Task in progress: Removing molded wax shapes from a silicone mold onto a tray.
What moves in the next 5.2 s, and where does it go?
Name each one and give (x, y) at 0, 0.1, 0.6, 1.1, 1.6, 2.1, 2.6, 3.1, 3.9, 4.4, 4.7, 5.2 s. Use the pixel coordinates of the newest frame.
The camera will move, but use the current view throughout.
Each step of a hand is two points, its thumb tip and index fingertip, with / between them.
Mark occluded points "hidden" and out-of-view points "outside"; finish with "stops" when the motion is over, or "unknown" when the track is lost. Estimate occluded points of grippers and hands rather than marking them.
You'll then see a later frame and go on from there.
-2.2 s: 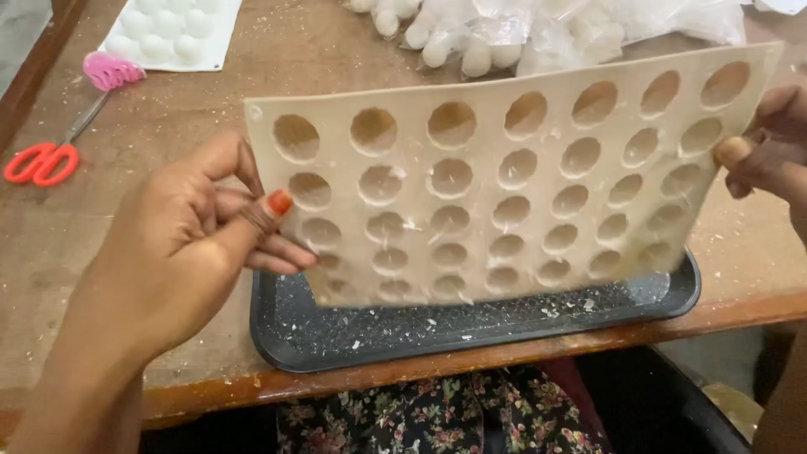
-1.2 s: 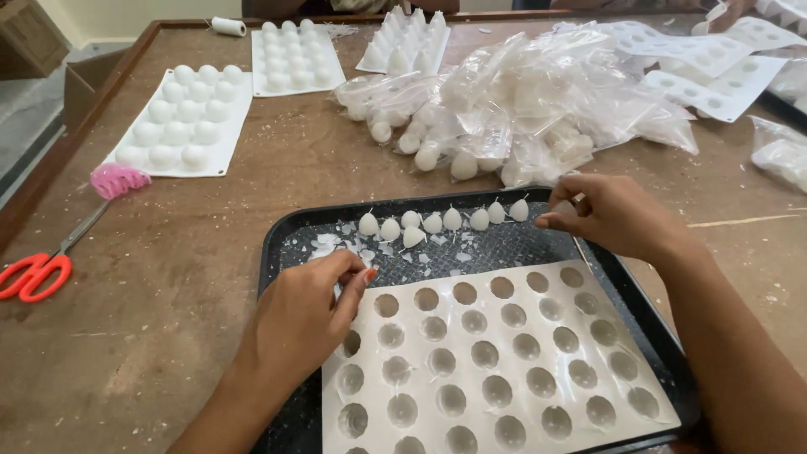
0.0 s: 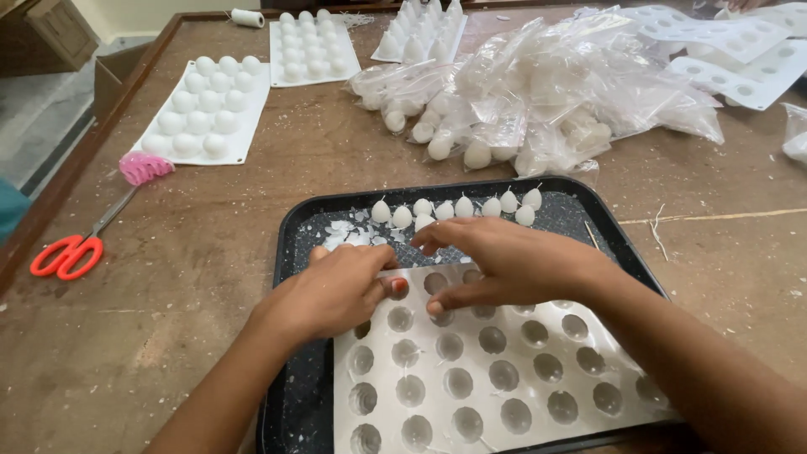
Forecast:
beige silicone mold: (494, 353) (495, 355) (493, 344) stops
small white wax candle: hidden hidden (412, 312) (416, 308) (422, 305) (425, 312) (438, 325) (422, 307) (429, 276) (463, 212) (490, 191) (512, 196)
left hand: (388, 283)/(388, 275) (395, 282)/(393, 263) (404, 355)/(390, 275) (414, 320)/(395, 292) (413, 299)/(416, 290) (413, 306)/(418, 292) (417, 308)/(424, 295) (402, 302)/(408, 289) (402, 296)/(406, 290) (401, 296)/(402, 290) (412, 304)/(402, 291) (405, 304)/(388, 270)
right hand: (433, 314)/(419, 242) (429, 325)/(410, 243) (422, 327)/(405, 285) (421, 337)/(410, 280) (436, 323)/(425, 296) (437, 335)/(428, 306) (446, 316)/(429, 301) (443, 329)/(409, 235) (439, 294)/(427, 261) (466, 231)/(463, 206) (489, 205)/(488, 182) (502, 219)/(503, 182)

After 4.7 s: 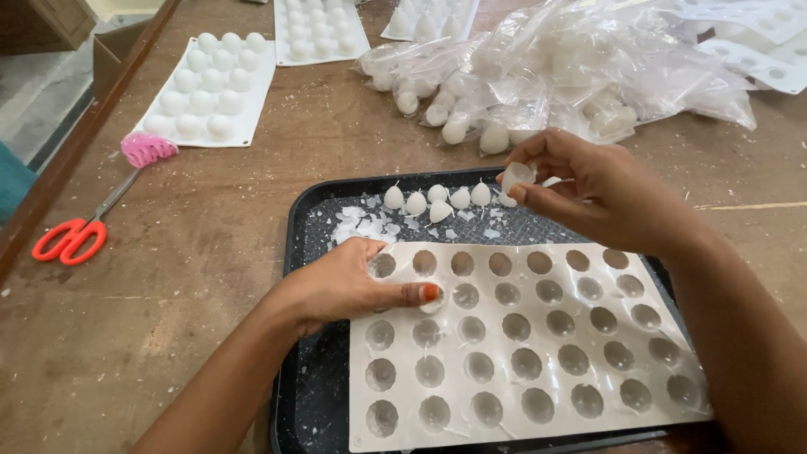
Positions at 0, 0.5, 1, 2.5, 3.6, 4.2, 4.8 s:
small white wax candle: (517, 180) (538, 185) (583, 186) (573, 205) stops
left hand: (433, 300)/(420, 285) (424, 299)/(405, 262) (418, 302)/(393, 258) (464, 313)/(449, 289) (476, 317)/(439, 296) (471, 314)/(455, 299) (466, 316)/(457, 306)
right hand: (516, 195)/(512, 170) (527, 210)/(527, 170) (578, 200)/(585, 169) (476, 301)/(464, 246) (483, 323)/(486, 286) (496, 327)/(481, 288) (498, 331)/(471, 291)

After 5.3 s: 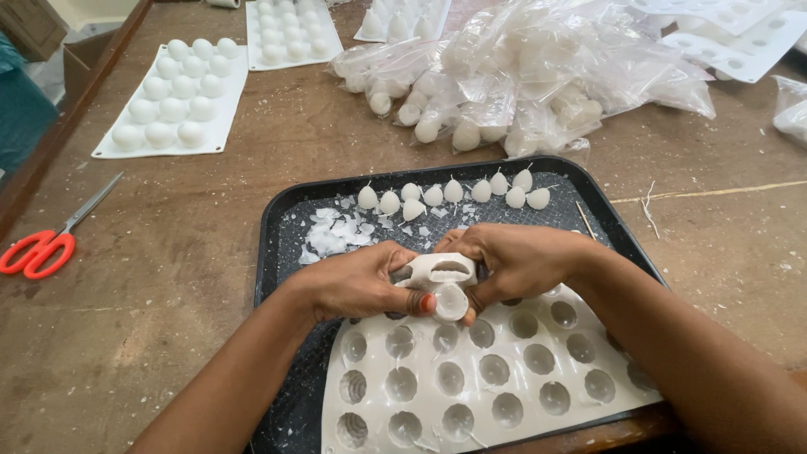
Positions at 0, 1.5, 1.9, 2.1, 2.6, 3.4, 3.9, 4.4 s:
small white wax candle: (450, 303) (442, 291) (465, 248) (478, 222) (536, 177) (485, 213) stops
left hand: (433, 315)/(434, 306) (421, 314)/(397, 292) (421, 313)/(404, 292) (420, 310)/(403, 292) (434, 305)/(396, 255) (433, 308)/(425, 256) (431, 309)/(440, 233) (438, 299)/(434, 243)
right hand: (468, 331)/(447, 304) (450, 315)/(425, 280) (473, 277)/(454, 247) (484, 247)/(472, 216) (531, 198)/(519, 170) (479, 221)/(470, 195) (477, 319)/(456, 255) (465, 300)/(455, 247)

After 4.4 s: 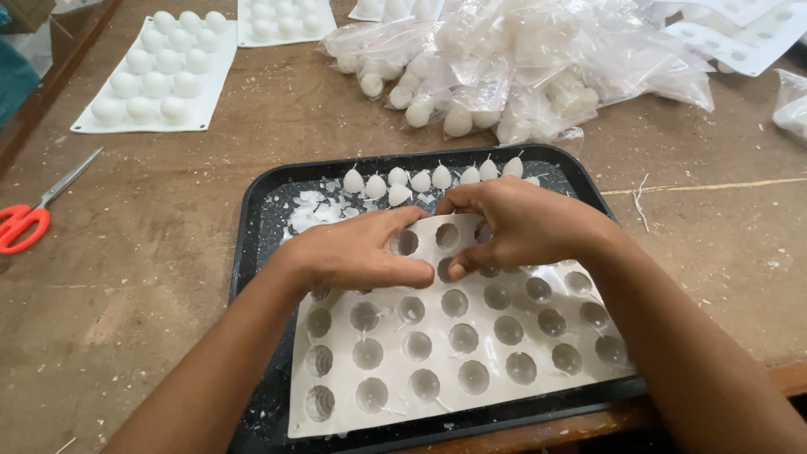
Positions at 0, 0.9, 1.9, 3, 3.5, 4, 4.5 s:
left hand: (421, 282)/(421, 225) (460, 289)/(432, 230) (445, 289)/(431, 276) (434, 277)/(423, 253) (430, 281)/(418, 248) (437, 273)/(407, 230) (437, 270)/(404, 220)
right hand: (449, 283)/(442, 229) (460, 308)/(460, 273) (473, 300)/(452, 262) (465, 298)/(445, 242) (449, 283)/(442, 252) (504, 336)/(486, 305) outside/(457, 433)

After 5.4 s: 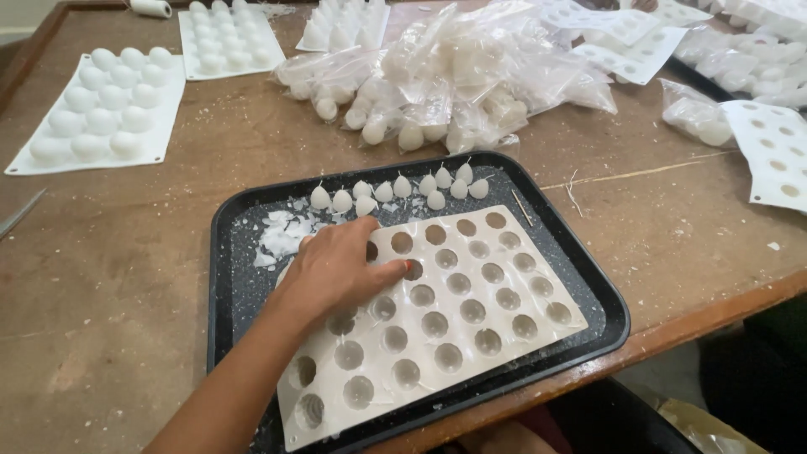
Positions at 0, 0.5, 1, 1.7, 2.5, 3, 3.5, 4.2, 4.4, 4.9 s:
small white wax candle: hidden (501, 183) (491, 180) (478, 176) stops
small white wax candle: hidden hidden (439, 263) (450, 265) (448, 268) (449, 271) (450, 283) (449, 318) (450, 319) (302, 202)
left hand: (407, 271)/(375, 238) (415, 258)/(392, 223) (420, 266)/(389, 236) (446, 275)/(415, 232) (442, 274)/(431, 256) (438, 281)/(434, 263) (431, 283)/(409, 223) (467, 309)/(474, 303) (453, 353)/(464, 323) (297, 205)/(312, 191)

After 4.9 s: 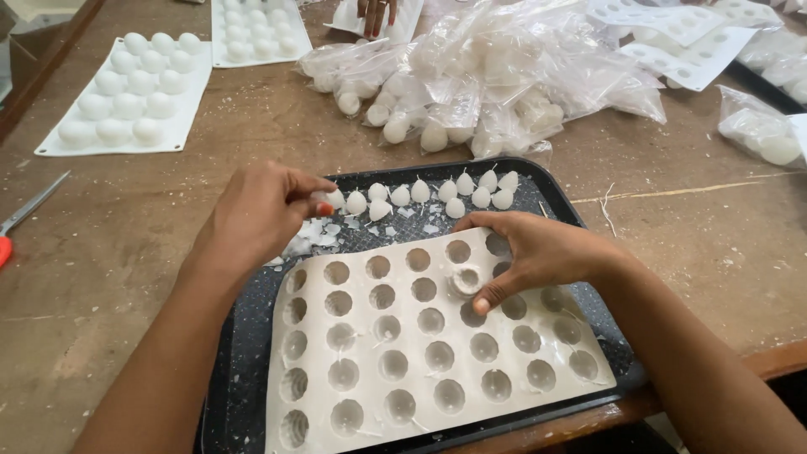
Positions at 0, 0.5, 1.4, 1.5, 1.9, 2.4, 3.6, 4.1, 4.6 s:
small white wax candle: (319, 199) (361, 224) (371, 241) (373, 237) (348, 225) stops
left hand: (313, 202)/(330, 188) (331, 226)/(347, 214) (375, 245)/(373, 238) (372, 228)/(363, 228) (341, 230)/(351, 214) (464, 301)/(440, 226) (462, 274)/(463, 243) (451, 249)/(450, 250) (452, 248)/(448, 252)
right hand: (478, 315)/(445, 247) (478, 316)/(445, 248) (477, 316)/(448, 252) (472, 315)/(448, 251) (478, 315)/(448, 250) (482, 298)/(448, 241) (468, 276)/(454, 240) (470, 269)/(460, 261) (468, 269)/(461, 264)

